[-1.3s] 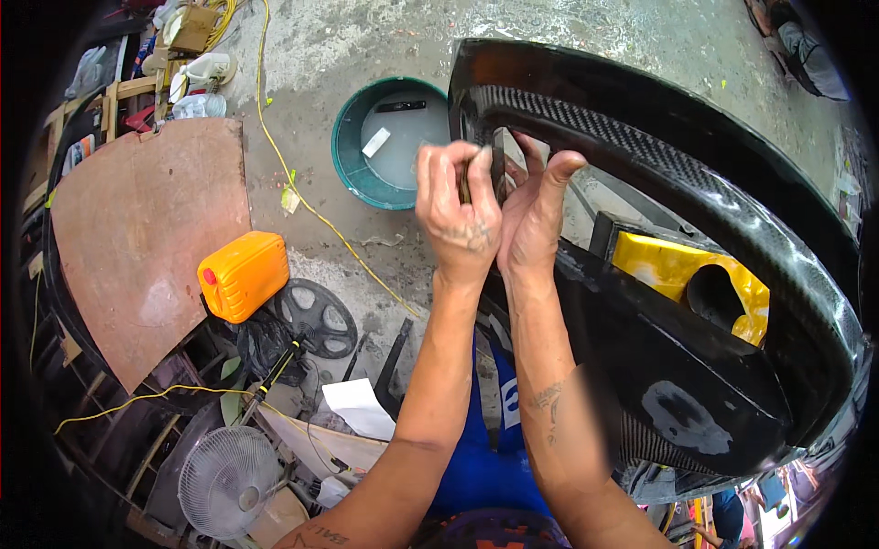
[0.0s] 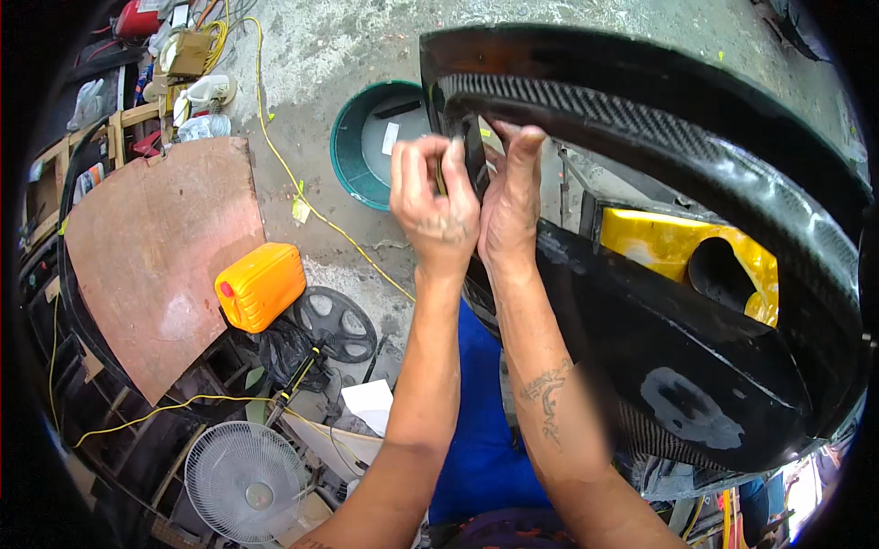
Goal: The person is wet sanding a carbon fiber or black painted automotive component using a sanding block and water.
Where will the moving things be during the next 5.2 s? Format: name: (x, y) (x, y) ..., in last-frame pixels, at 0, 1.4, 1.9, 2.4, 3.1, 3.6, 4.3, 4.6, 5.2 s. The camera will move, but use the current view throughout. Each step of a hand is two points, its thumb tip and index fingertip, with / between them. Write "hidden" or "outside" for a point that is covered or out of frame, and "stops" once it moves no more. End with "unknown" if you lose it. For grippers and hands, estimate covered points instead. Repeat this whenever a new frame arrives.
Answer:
small black sandpaper-wrapped sanding block: (438, 172) (435, 169) (432, 168) (429, 159) (428, 161) (432, 167) (431, 170) (426, 156) (420, 149)
right hand: (541, 130)/(489, 106) (534, 130)/(494, 105) (524, 123)/(493, 105) (538, 126)/(483, 103) (514, 123)/(490, 104) (540, 132)/(488, 97) (526, 127)/(479, 103) (537, 130)/(490, 101) (533, 129)/(491, 98)

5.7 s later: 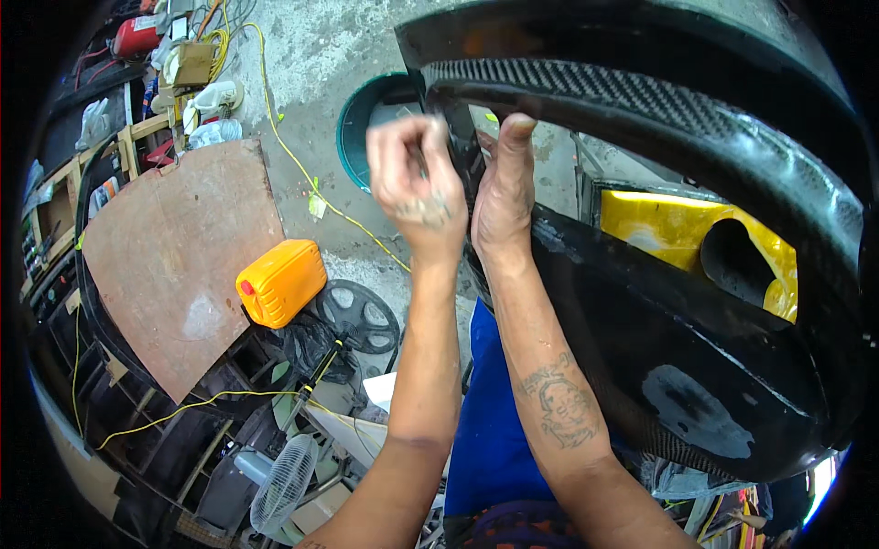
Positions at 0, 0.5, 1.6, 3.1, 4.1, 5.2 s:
small black sandpaper-wrapped sanding block: (418, 154) (386, 153) (419, 141) (422, 147) (400, 136) (440, 194)
left hand: (438, 120)/(433, 125) (412, 113)/(407, 120) (443, 126)/(441, 128) (444, 130)/(436, 134) (423, 119)/(419, 124) (461, 166)/(453, 170)
right hand: (522, 115)/(482, 87) (526, 119)/(482, 86) (525, 116)/(485, 90) (511, 117)/(467, 96) (516, 113)/(476, 90) (504, 120)/(474, 101)

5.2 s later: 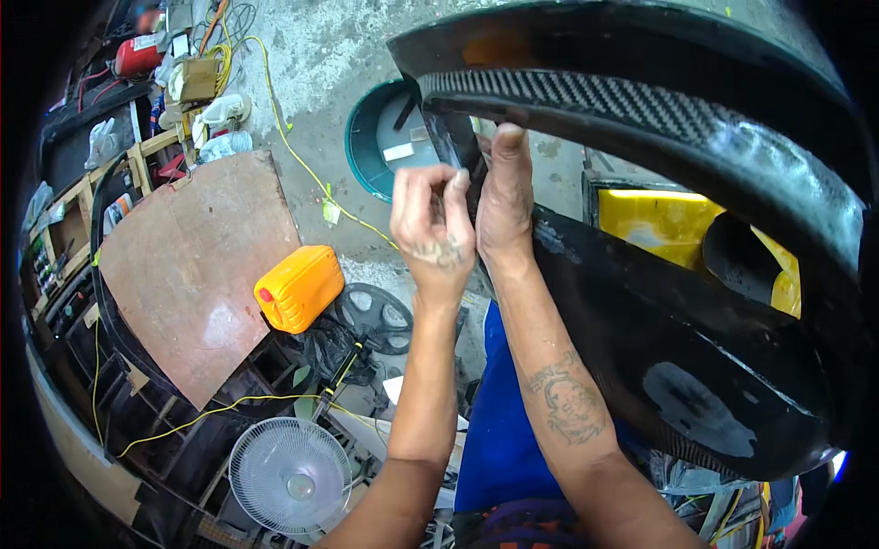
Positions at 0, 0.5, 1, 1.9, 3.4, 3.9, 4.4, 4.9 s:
small black sandpaper-wrapped sanding block: (441, 200) (434, 195) (430, 189) (433, 202) (400, 267) (287, 369) (525, 528) outside
left hand: (459, 171)/(452, 176) (453, 171)/(448, 176) (451, 161)/(446, 166) (444, 157)/(439, 162) (399, 256)/(411, 212) (286, 370)/(280, 313) (537, 545)/(534, 509) outside
right hand: (495, 124)/(468, 105) (503, 119)/(465, 103) (505, 123)/(469, 101) (498, 125)/(461, 106) (436, 317)/(488, 244) (534, 483)/(543, 446) (555, 536)/(564, 505) outside/(602, 536)

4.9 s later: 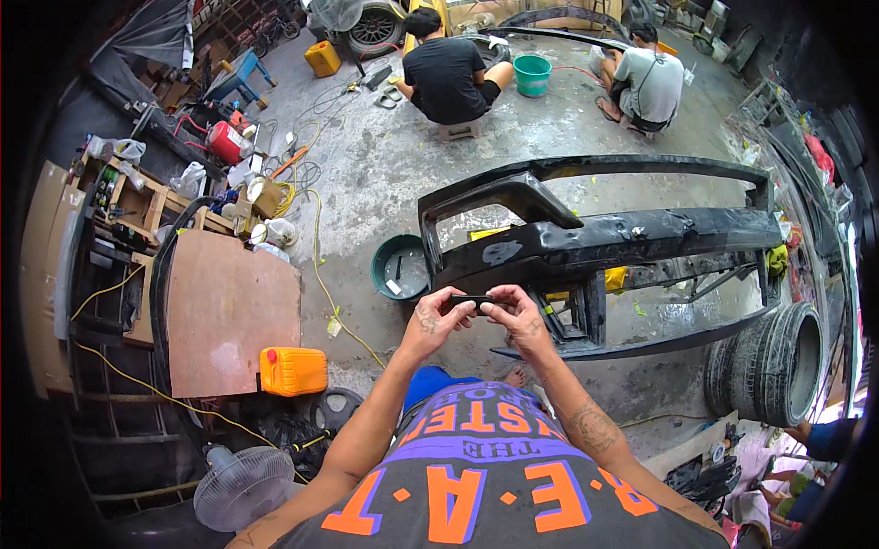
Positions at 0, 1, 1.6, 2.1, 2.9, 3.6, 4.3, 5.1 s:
small black sandpaper-wrapped sanding block: (474, 301) (401, 240) (384, 263) (387, 263) (405, 298) (427, 291) (403, 259) (436, 250)
left hand: (472, 303)/(472, 301) (398, 232)/(398, 237) (381, 254)/(377, 252) (383, 256)/(387, 261) (401, 295)/(410, 297) (427, 295)/(427, 293) (406, 261)/(404, 259) (438, 243)/(436, 245)
right hand: (489, 303)/(488, 295) (405, 235)/(409, 235) (390, 266)/(394, 264) (395, 261)/(399, 259) (416, 299)/(413, 293) (420, 344)/(426, 335) (451, 236)/(454, 241) (448, 212)/(453, 218)

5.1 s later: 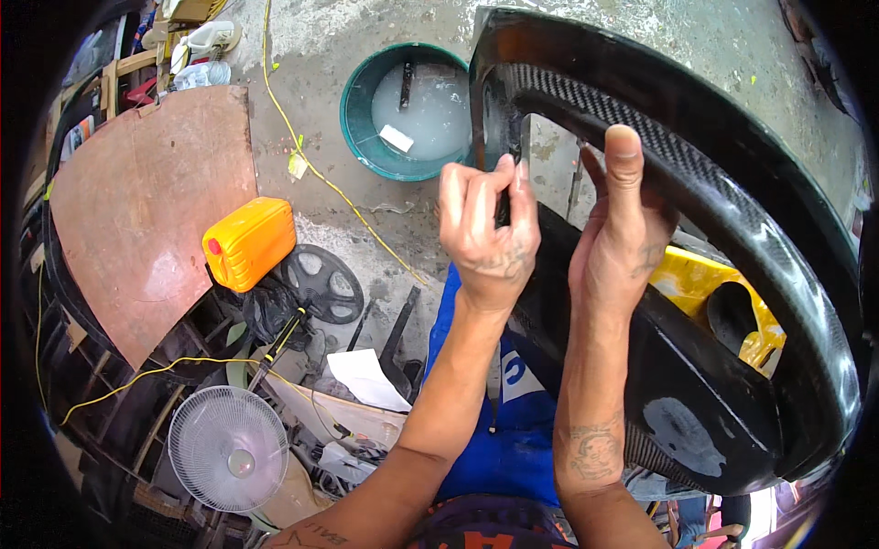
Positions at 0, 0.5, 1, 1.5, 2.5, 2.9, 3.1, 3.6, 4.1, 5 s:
small black sandpaper-wrapped sanding block: (504, 196) (503, 194) (471, 169) (506, 209) (505, 203) (501, 171) (503, 160) (506, 156) (503, 155) (496, 211)
left hand: (515, 172)/(507, 182) (521, 172)/(514, 180) (499, 151)/(486, 150) (516, 170)/(507, 177) (516, 159)/(509, 171) (514, 146)/(503, 159) (516, 146)/(504, 159) (517, 139)/(510, 150) (511, 142)/(503, 150) (513, 168)/(504, 180)
right hand: (610, 138)/(605, 146) (606, 140)/(617, 138) (607, 137)/(623, 124) (607, 137)/(619, 129) (601, 136)/(613, 135) (595, 135)/(610, 127) (596, 134)/(602, 134) (598, 133)/(611, 130) (598, 126)/(604, 130) (586, 131)/(586, 133)

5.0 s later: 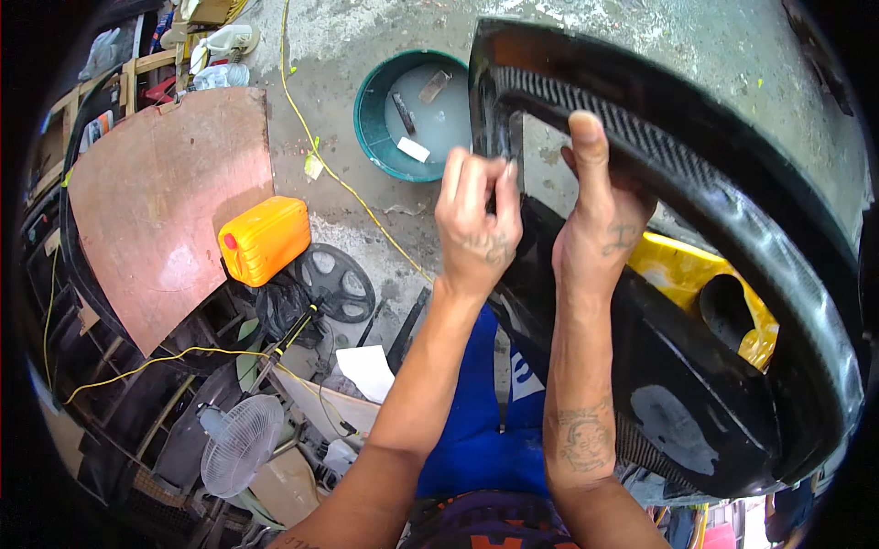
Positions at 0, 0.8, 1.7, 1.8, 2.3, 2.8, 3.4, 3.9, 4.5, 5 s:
small black sandpaper-wrapped sanding block: (493, 194) (492, 198) (490, 193) (491, 219) (491, 229) (496, 185) (419, 194) (408, 169) (482, 122) (441, 122)
left hand: (509, 153)/(501, 164) (508, 161)/(500, 171) (505, 168)/(496, 178) (510, 180)/(499, 191) (508, 186)/(501, 195) (507, 156)/(503, 162) (430, 187)/(422, 187) (414, 167)/(405, 164) (506, 115)/(499, 104) (462, 109)/(458, 103)
right hand: (569, 111)/(574, 117) (562, 112)/(567, 119) (563, 110)/(580, 104) (567, 113)/(581, 110) (571, 113)/(570, 124) (570, 116)/(597, 105) (534, 128)/(561, 115) (512, 112)/(538, 99) (548, 135)/(557, 102) (529, 130)/(538, 99)

